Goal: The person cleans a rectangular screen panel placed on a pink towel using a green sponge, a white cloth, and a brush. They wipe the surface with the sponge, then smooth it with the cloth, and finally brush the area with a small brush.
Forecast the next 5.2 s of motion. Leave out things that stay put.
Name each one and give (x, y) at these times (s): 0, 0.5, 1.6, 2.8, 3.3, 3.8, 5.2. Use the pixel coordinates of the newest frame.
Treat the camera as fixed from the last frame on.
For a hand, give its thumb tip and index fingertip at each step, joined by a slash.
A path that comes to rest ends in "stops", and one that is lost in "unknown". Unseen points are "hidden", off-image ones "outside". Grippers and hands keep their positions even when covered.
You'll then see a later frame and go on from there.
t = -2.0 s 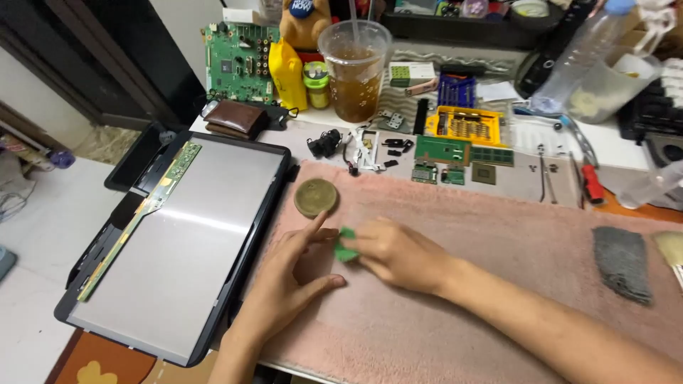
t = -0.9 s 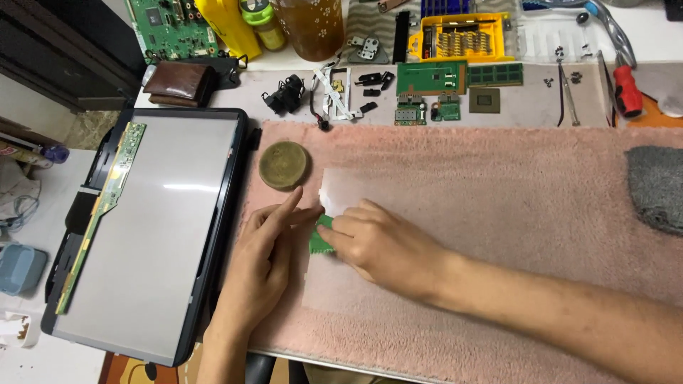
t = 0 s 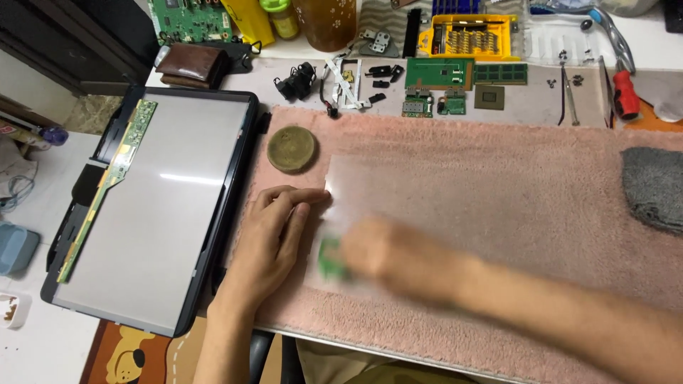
green and blue folded cloth: (332, 259) (312, 272) (330, 283) (356, 261) (351, 277) (373, 163) (402, 169)
left hand: (304, 208)/(326, 196) (298, 201)/(319, 204) (308, 210)/(318, 207) (329, 227)/(337, 195) (331, 227)/(337, 196) (335, 222)/(347, 186) (351, 212)/(352, 188)
right hand: (333, 269)/(333, 272) (312, 289)/(328, 292) (335, 302)/(333, 293) (371, 264)/(357, 273) (364, 290)/(352, 282) (375, 182)/(364, 171) (406, 183)/(397, 184)

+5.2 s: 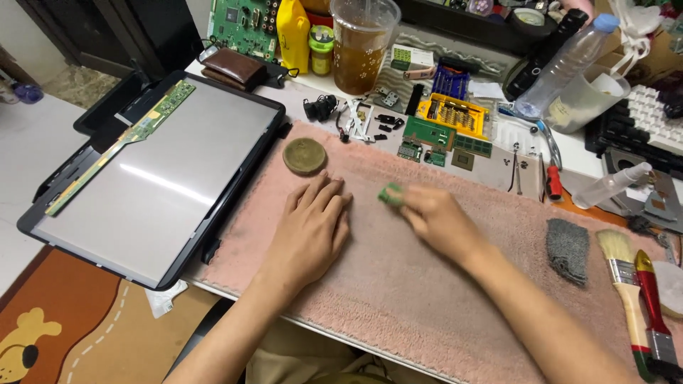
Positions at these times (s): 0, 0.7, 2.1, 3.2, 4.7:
green and blue folded cloth: (392, 195) (391, 226) (384, 219) (400, 278) (440, 253)
left hand: (345, 218)/(349, 200) (358, 215)/(361, 205) (358, 238)/(348, 203) (353, 240)/(359, 205) (397, 250)/(357, 202)
right hand: (392, 207)/(385, 206) (395, 238)/(385, 242) (385, 234)/(373, 227) (401, 281)/(406, 285) (443, 264)/(431, 254)

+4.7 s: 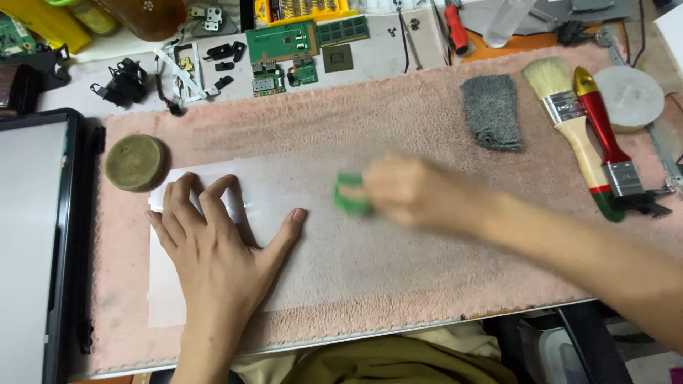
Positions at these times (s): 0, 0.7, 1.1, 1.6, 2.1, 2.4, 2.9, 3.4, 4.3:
green and blue folded cloth: (351, 194) (386, 243) (393, 128) (340, 166) (190, 224) (247, 181) (398, 84) (202, 236) (412, 100)
translucent rectangular screen sheet: (299, 226) (299, 226) (299, 226) (298, 232) (257, 266) (280, 254) (279, 244) (274, 264) (289, 246)
left hand: (301, 218)/(228, 187) (305, 215)/(229, 189) (302, 212)/(230, 182) (291, 254)/(256, 229) (225, 317)/(201, 277) (240, 310)/(211, 271) (237, 309)/(207, 272) (232, 304)/(138, 212) (235, 300)/(162, 211)
right hand: (359, 206)/(343, 200) (412, 235)/(375, 236) (381, 126)/(372, 122) (331, 164)/(347, 186) (209, 239)/(178, 230) (258, 197)/(236, 182) (394, 96)/(393, 93) (223, 253)/(195, 234) (406, 113)/(412, 123)

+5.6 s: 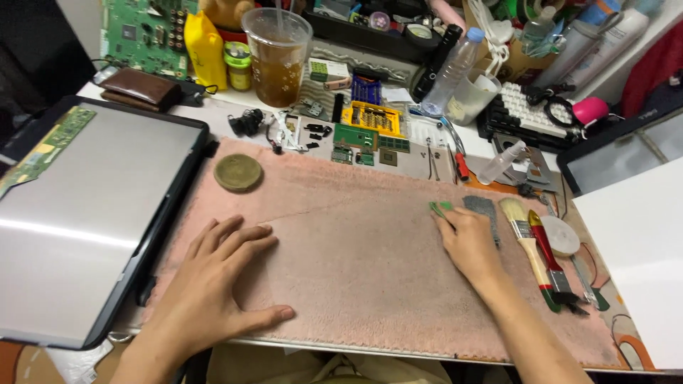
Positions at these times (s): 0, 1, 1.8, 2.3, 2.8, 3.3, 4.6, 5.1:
green and blue folded cloth: (440, 209) (370, 239) (292, 280) (402, 252) (391, 243) (319, 271) (347, 275) (347, 252)
translucent rectangular screen sheet: (361, 265) (360, 268) (365, 270) (359, 262) (363, 252) (358, 254) (365, 250) (365, 250)
left hand: (291, 318)/(276, 238) (289, 332)/(273, 238) (264, 271)/(272, 245) (275, 287)/(270, 242) (286, 272)/(276, 227) (278, 269)/(274, 220) (273, 257)/(276, 216) (341, 266)/(342, 235)
right hand: (432, 218)/(430, 208) (366, 255)/(355, 240) (287, 301)/(280, 280) (396, 260)/(397, 294) (394, 261)/(387, 237) (322, 290)/(316, 267) (344, 269)/(330, 274) (345, 258)/(333, 257)

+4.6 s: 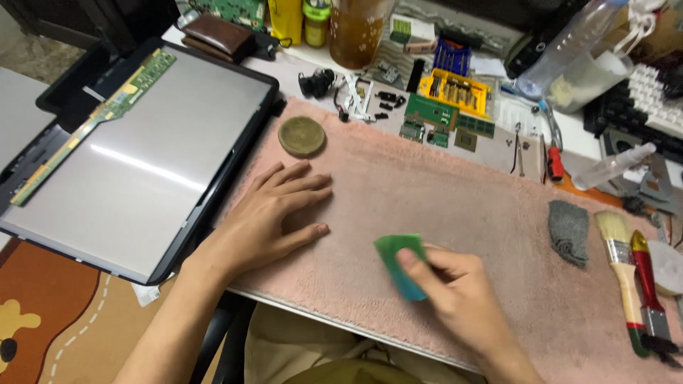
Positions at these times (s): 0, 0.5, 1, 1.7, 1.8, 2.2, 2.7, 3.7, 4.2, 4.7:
green and blue folded cloth: (402, 265) (410, 242) (404, 249) (389, 255) (378, 245) (346, 199) (350, 170) (398, 189) (348, 200) (519, 219)
translucent rectangular screen sheet: (427, 243) (427, 243) (427, 243) (427, 243) (427, 243) (427, 243) (417, 238) (425, 246) (425, 240) (419, 231)
left hand: (329, 232)/(336, 189) (404, 259)/(407, 223) (402, 256)/(410, 226) (384, 237)/(400, 229) (373, 231)/(377, 213) (306, 199)/(311, 198) (331, 227)/(322, 218) (326, 228)/(314, 199) (330, 249)/(312, 177) (326, 248)/(318, 179)
right hand: (401, 258)/(383, 259) (406, 249)/(392, 244) (409, 254)/(390, 245) (391, 239)/(383, 234) (383, 224)/(372, 234) (339, 180)/(351, 194) (352, 174)/(358, 172) (392, 170)/(392, 169) (349, 190)/(350, 198) (524, 203)/(533, 210)

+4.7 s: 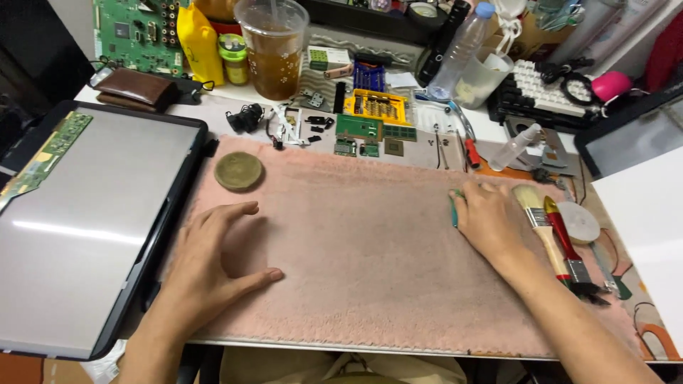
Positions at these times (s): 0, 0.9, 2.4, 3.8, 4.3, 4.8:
green and blue folded cloth: (454, 208) (298, 255) (425, 258) (534, 254) stops
round white sponge pad: (578, 223) (578, 223) (578, 223) (578, 216) (502, 202) (284, 202)
left hand: (278, 277)/(258, 211) (256, 229)/(267, 205) (281, 251)/(274, 222) unknown
right hand: (454, 194)/(463, 197) (296, 238)/(303, 247) (417, 246)/(417, 249) (584, 243)/(561, 197) (488, 224)/(496, 171) (283, 228)/(266, 198)

